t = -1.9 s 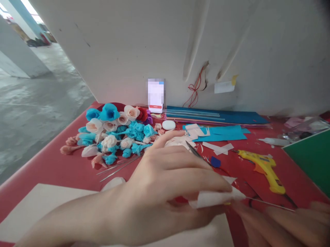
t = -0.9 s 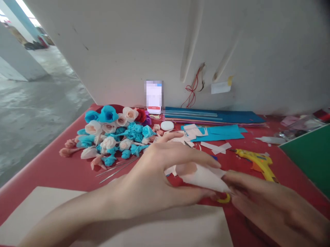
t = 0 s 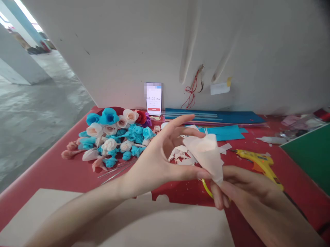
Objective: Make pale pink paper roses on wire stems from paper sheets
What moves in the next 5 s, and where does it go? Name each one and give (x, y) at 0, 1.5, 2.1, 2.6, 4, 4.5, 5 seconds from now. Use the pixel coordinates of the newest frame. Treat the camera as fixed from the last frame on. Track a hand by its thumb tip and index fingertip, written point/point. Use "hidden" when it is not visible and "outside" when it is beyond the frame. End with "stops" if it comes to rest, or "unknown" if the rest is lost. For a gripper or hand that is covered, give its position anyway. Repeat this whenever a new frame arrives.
pale pink paper rose on a wire stem: (208, 156) (210, 154) (206, 164) (202, 173) (198, 182) (198, 179) (200, 179)
left hand: (211, 181)/(201, 121) (212, 178)/(215, 179) (216, 195)/(219, 184) (226, 216)/(226, 193) (198, 187)/(212, 189) (197, 185)/(214, 184) (199, 186)/(211, 182)
right hand: (211, 183)/(217, 203) (211, 181)/(210, 198) (215, 192)/(230, 231) (218, 194)/(237, 232) (228, 190)/(221, 204) (227, 187)/(213, 190) (214, 177)/(209, 171)

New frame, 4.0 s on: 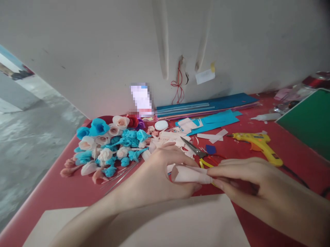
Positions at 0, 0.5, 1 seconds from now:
right hand: (220, 177)/(215, 192) (219, 175)/(206, 180) (204, 167)/(201, 162)

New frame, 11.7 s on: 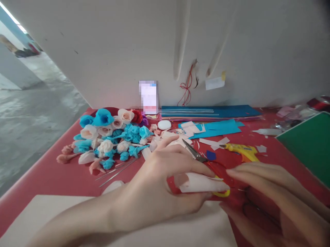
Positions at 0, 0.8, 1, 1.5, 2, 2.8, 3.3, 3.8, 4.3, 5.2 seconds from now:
pale pink paper rose on a wire stem: (201, 183) (203, 184) (203, 185) (202, 194) (206, 198) (215, 160) (223, 156) (226, 152) (212, 149) (201, 154)
left hand: (202, 188)/(224, 185) (215, 204)/(220, 165) (220, 203)/(222, 165) (232, 217)/(239, 178) (221, 221)/(258, 176) (215, 184)/(223, 178) (210, 169)/(228, 167) (218, 190)/(215, 183) (190, 142)/(194, 139) (210, 160)/(207, 157)
right hand: (230, 202)/(227, 181) (232, 200)/(228, 183) (239, 203)/(231, 189) (243, 209)/(227, 202) (234, 204)/(221, 206) (220, 171)/(215, 177) (225, 169)/(211, 171) (227, 165)/(213, 170) (210, 159)/(195, 156) (200, 165)/(189, 153)

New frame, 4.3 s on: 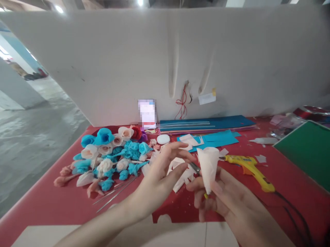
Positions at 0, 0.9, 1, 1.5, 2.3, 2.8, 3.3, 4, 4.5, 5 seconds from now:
pale pink paper rose on a wire stem: (208, 166) (199, 171) (200, 171) (209, 171) (211, 170) (209, 169) (206, 169) (214, 165) (232, 155) (234, 154)
left hand: (187, 161)/(190, 157) (206, 179)/(204, 175) (206, 180)/(200, 159) (198, 182)/(194, 163) (216, 201)/(197, 186) (205, 184)/(201, 185) (194, 177)/(199, 186) (203, 181)/(201, 188) (196, 173)/(202, 174) (201, 183)/(198, 176)
right hand: (206, 177)/(194, 174) (198, 183)/(188, 170) (197, 182)/(189, 171) (202, 178)/(190, 168) (207, 186)/(197, 173) (200, 185)/(201, 176) (201, 184)/(198, 178) (213, 176)/(204, 180) (230, 167)/(221, 171) (230, 164)/(227, 173)

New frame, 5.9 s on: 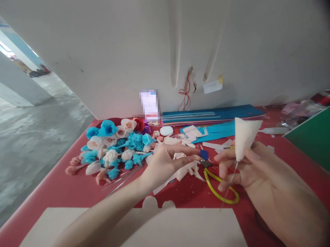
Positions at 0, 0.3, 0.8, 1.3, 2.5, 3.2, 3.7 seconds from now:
pale pink paper rose on a wire stem: (245, 136) (245, 137) (244, 138) (244, 137) (241, 136) (235, 140) (234, 139)
left hand: (198, 157)/(203, 156) (190, 159)/(202, 163) (195, 172)/(202, 165) (203, 168)/(210, 170) (198, 174)/(189, 181) (198, 169)/(203, 166) (201, 170)/(188, 180)
right hand: (241, 147)/(231, 153) (239, 147)/(233, 156) (240, 147)/(235, 158) (238, 146)/(230, 154) (240, 146)/(231, 153) (233, 148)/(225, 156) (230, 147)/(224, 154)

